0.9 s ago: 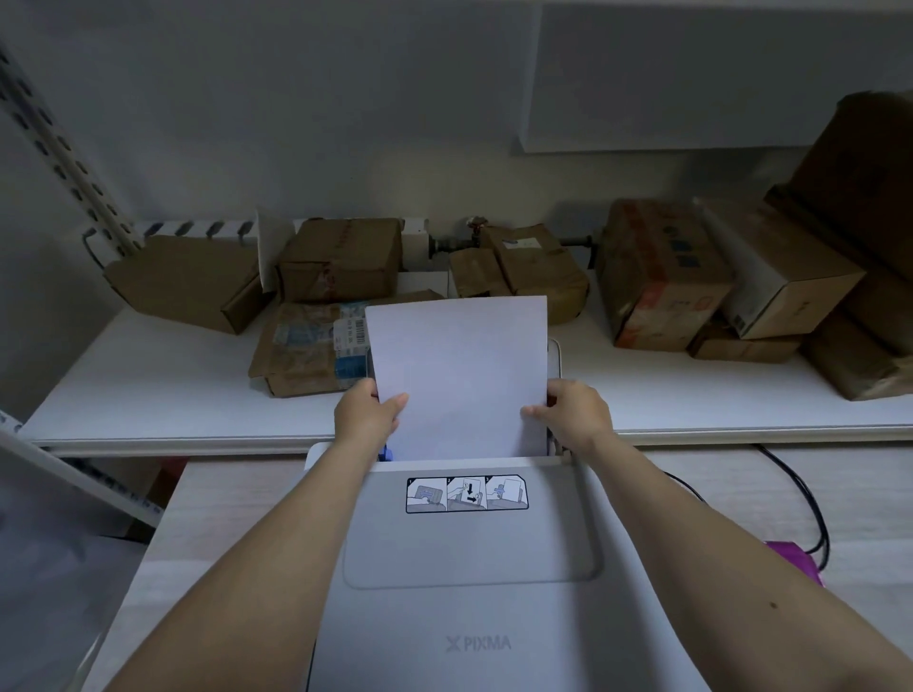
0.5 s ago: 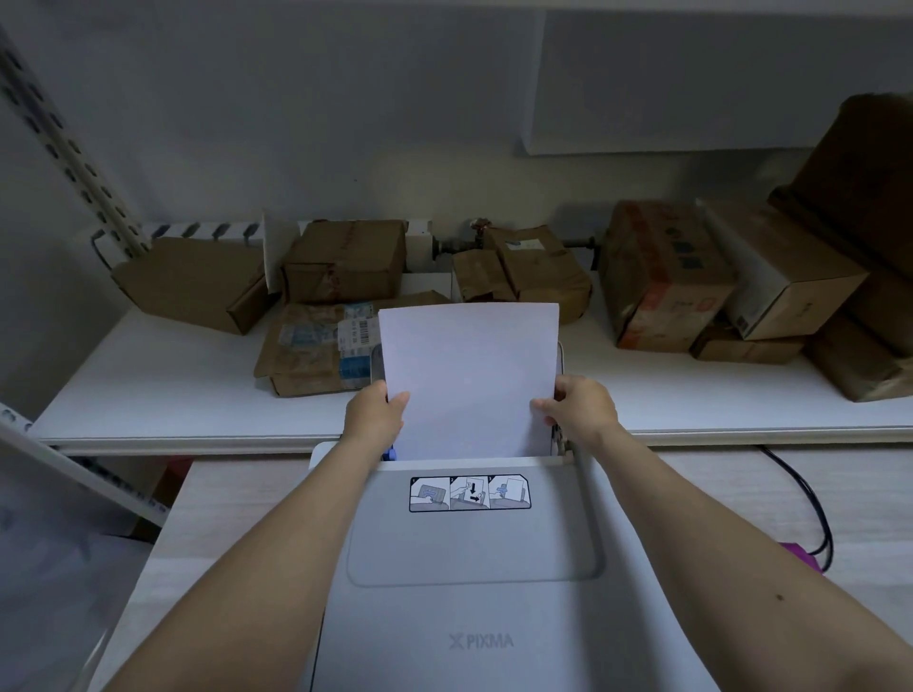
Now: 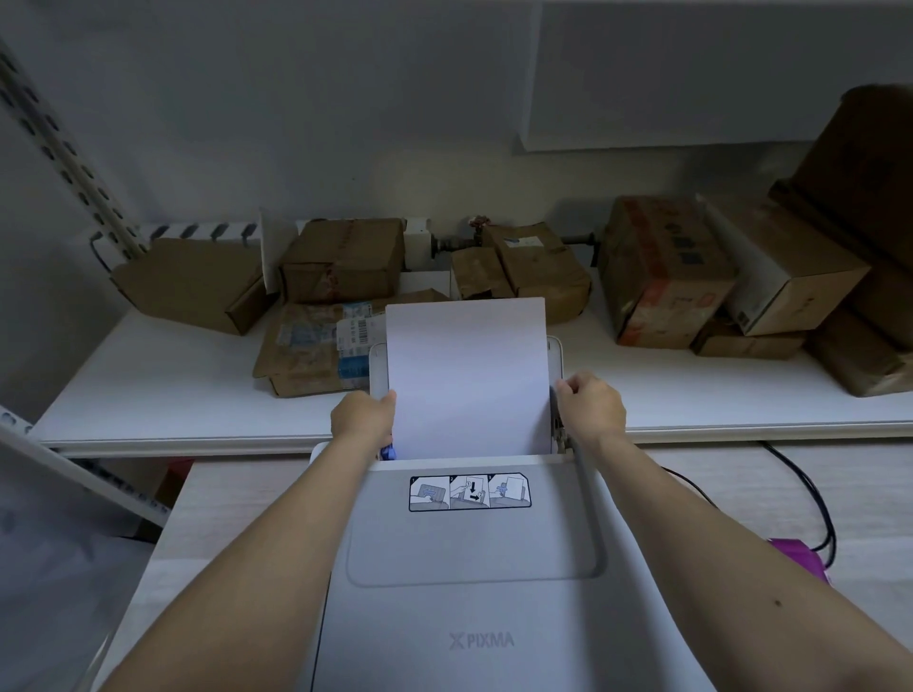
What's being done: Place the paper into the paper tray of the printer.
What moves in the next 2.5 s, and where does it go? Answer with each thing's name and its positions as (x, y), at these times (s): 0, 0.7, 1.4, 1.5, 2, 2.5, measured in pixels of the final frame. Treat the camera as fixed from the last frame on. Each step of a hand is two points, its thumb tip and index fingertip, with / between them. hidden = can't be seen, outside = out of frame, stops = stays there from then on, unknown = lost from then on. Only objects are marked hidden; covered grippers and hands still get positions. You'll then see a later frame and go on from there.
left hand: (389, 392)/(387, 417) (368, 448)/(375, 460) (369, 463)/(399, 452) (369, 462)/(398, 452) (366, 470)/(399, 453) (364, 478)/(398, 468)
right hand: (566, 378)/(564, 395) (574, 428)/(574, 420) (571, 438)/(569, 437) (572, 439)/(570, 436) (570, 438)/(570, 435) (579, 455)/(572, 441)

